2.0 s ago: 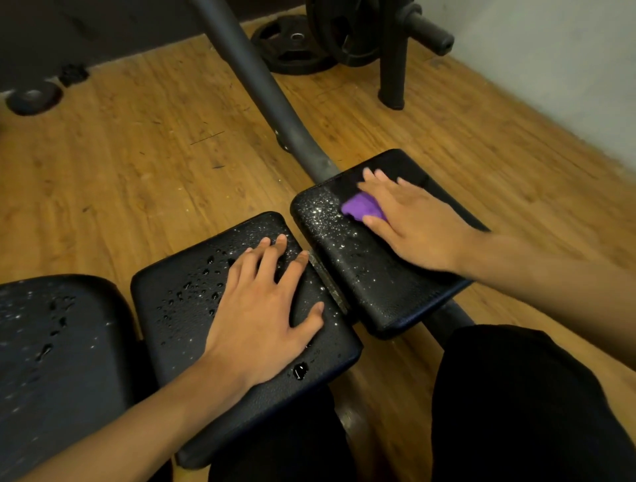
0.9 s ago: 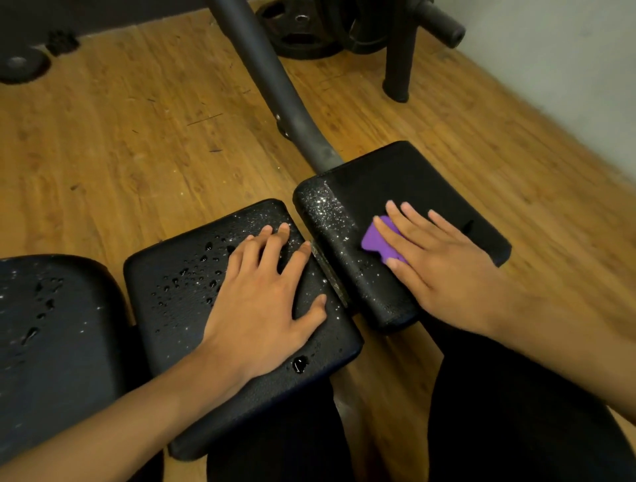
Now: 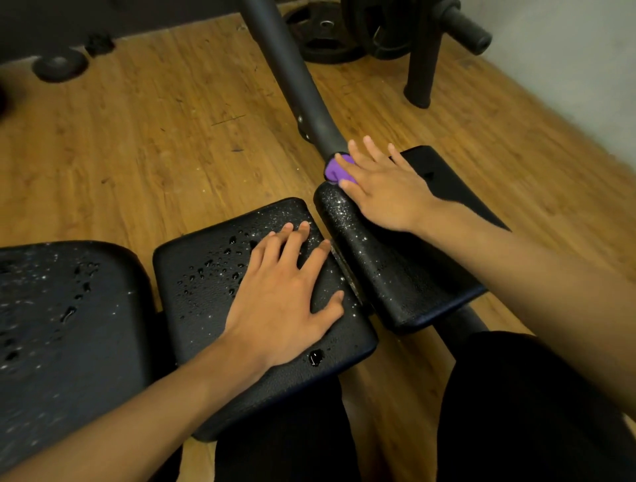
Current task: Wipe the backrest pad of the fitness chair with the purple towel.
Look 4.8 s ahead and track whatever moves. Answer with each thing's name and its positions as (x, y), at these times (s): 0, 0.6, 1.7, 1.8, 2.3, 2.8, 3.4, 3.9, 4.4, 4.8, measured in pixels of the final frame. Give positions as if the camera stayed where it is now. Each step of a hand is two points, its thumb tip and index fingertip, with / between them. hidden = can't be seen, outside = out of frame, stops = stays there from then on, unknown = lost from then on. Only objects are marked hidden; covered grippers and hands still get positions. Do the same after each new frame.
purple towel: (340, 169) (393, 236) (364, 216) (395, 265) (326, 174) (375, 252) (393, 263) (349, 208) (367, 276) (326, 214)
left hand: (341, 290)/(322, 244) (340, 291)/(321, 246) (341, 289)/(323, 242) (340, 289)/(323, 243) (340, 288)/(324, 243) (339, 289)/(323, 244) (341, 288)/(324, 241) (341, 287)/(324, 242) (338, 287)/(313, 238) (336, 283)/(310, 238)
right hand: (344, 179)/(340, 151) (399, 251)/(382, 215) (369, 229)/(359, 200) (403, 283)/(388, 247) (331, 179)/(324, 154) (385, 268)/(367, 228) (401, 289)/(393, 222) (361, 219)/(345, 183) (378, 299)/(355, 266) (334, 236)/(321, 214)

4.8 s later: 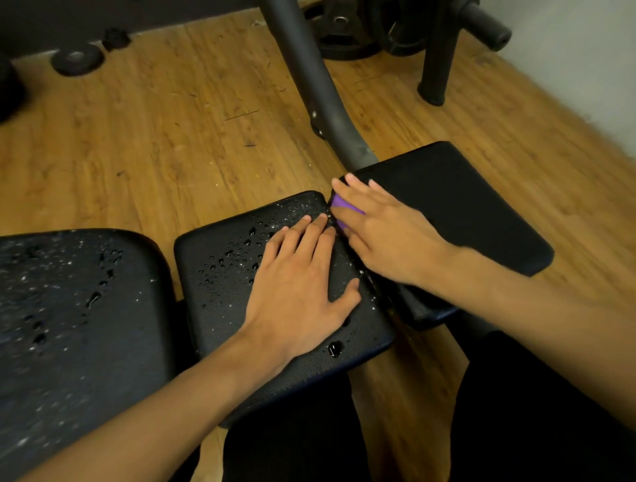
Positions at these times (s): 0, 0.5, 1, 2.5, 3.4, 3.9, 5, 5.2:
purple towel: (344, 209) (343, 199) (411, 298) (362, 263) (386, 279) (402, 289) (364, 156) (411, 220)
right hand: (351, 231)/(338, 208) (351, 211)/(344, 175) (415, 310)/(399, 256) (383, 293)/(367, 249) (361, 250)/(348, 200) (414, 281)/(399, 235) (369, 161)/(367, 123) (411, 240)/(395, 203)

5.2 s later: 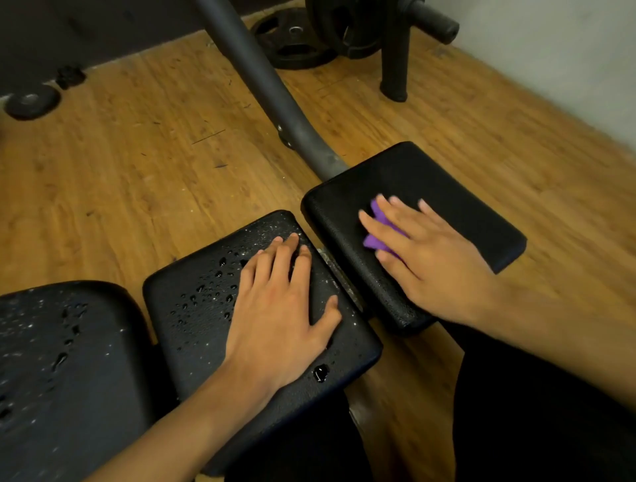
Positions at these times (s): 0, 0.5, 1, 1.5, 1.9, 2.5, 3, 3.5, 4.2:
purple towel: (381, 227) (379, 160) (396, 148) (354, 219) (368, 146) (371, 150) (390, 140) (376, 147) (358, 155)
left hand: (332, 293)/(301, 254) (331, 293)/(299, 255) (330, 294)/(299, 255) (331, 293)/(300, 252) (341, 293)/(301, 249) (344, 288)/(301, 253) (347, 295)/(300, 255) (343, 294)/(301, 253) (342, 295)/(301, 255)
right hand: (383, 248)/(364, 211) (381, 171)/(381, 143) (396, 156)/(403, 132) (356, 218)/(353, 185) (365, 140)/(373, 151) (378, 140)/(373, 157) (379, 137)/(377, 147) (370, 145)/(368, 159) (359, 154)/(356, 164)

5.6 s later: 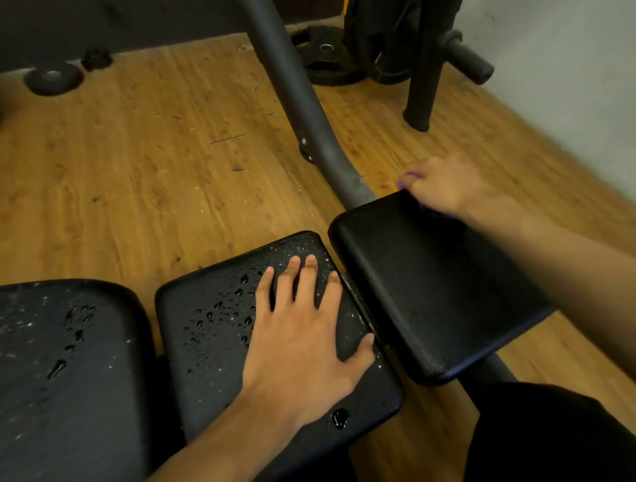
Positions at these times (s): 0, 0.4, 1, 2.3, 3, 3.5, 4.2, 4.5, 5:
purple towel: (409, 182) (349, 203) (387, 193) (329, 212) (354, 203) (351, 207) (395, 183) (336, 207) (366, 190)
left hand: (367, 335)/(324, 286) (364, 331)/(322, 286) (363, 332)/(322, 284) (360, 329)/(322, 283) (357, 327)/(321, 283) (358, 325)/(322, 282) (358, 326)/(323, 281) (361, 325)/(324, 283) (355, 324)/(320, 283)
right hand: (410, 175)/(402, 185) (351, 198)/(345, 213) (378, 191)/(374, 204) (328, 208)/(326, 222) (358, 194)/(364, 213) (345, 207)/(343, 214) (388, 189)/(379, 200) (333, 203)/(327, 214) (363, 194)/(367, 194)

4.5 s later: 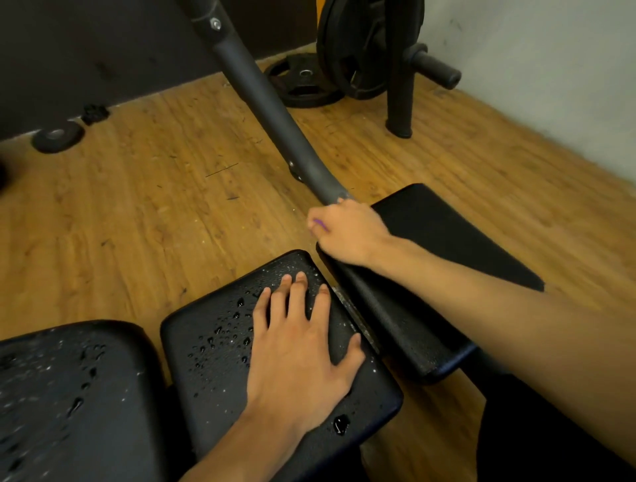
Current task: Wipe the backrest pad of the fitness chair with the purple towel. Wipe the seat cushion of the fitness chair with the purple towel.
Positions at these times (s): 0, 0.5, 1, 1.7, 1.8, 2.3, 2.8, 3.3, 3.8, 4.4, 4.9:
purple towel: (320, 224) (347, 204) (368, 192) hidden hidden hidden (395, 241) (425, 439) (430, 463) (382, 434) (365, 430)
left hand: (353, 332)/(316, 296) (348, 332)/(313, 297) (346, 332)/(313, 298) (348, 329)/(313, 296) (350, 331)/(316, 297) (352, 329)/(318, 292) (352, 331)/(322, 297) (345, 369)/(332, 319) (330, 421)/(336, 344) (324, 427)/(329, 347) (322, 426)/(328, 350)
right hand: (317, 221)/(313, 231) (345, 208)/(349, 207) (367, 200)/(364, 202) (344, 211)/(334, 213) (296, 240)/(293, 247) (334, 227)/(330, 231) (394, 234)/(393, 223) (399, 405)/(423, 397) (457, 437)/(462, 395) (361, 437)/(414, 409) (366, 440)/(401, 404)

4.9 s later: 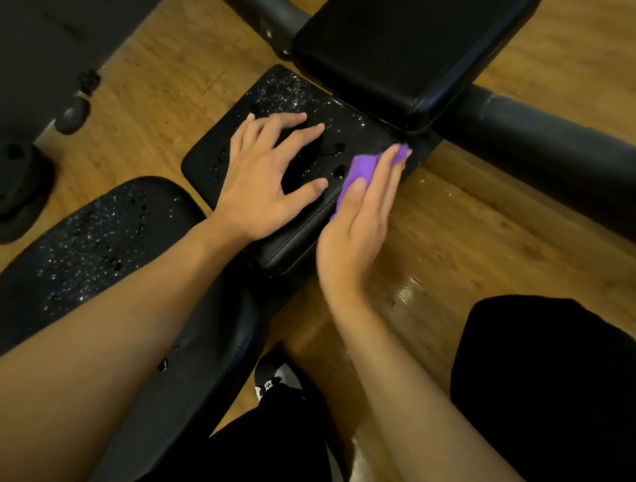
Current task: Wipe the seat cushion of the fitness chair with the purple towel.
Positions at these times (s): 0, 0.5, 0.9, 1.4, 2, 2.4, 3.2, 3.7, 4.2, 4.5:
purple towel: (366, 174) (344, 184) (316, 226) (320, 217) (285, 255) (321, 214) (390, 148) (358, 170) (326, 215) (381, 149)
left hand: (324, 178)/(319, 127) (271, 232)/(287, 185) (248, 255)/(260, 201) (248, 248)/(261, 198) (247, 243)/(258, 197) (251, 251)/(256, 197) stops
right hand: (364, 174)/(396, 145) (330, 197)/(361, 166) (296, 238)/(333, 208) (295, 227)/(344, 197) (267, 262)/(321, 237) (305, 220)/(357, 201) (373, 144)/(439, 137) (342, 177)/(395, 156) (307, 218)/(359, 203) (367, 150)/(419, 137)

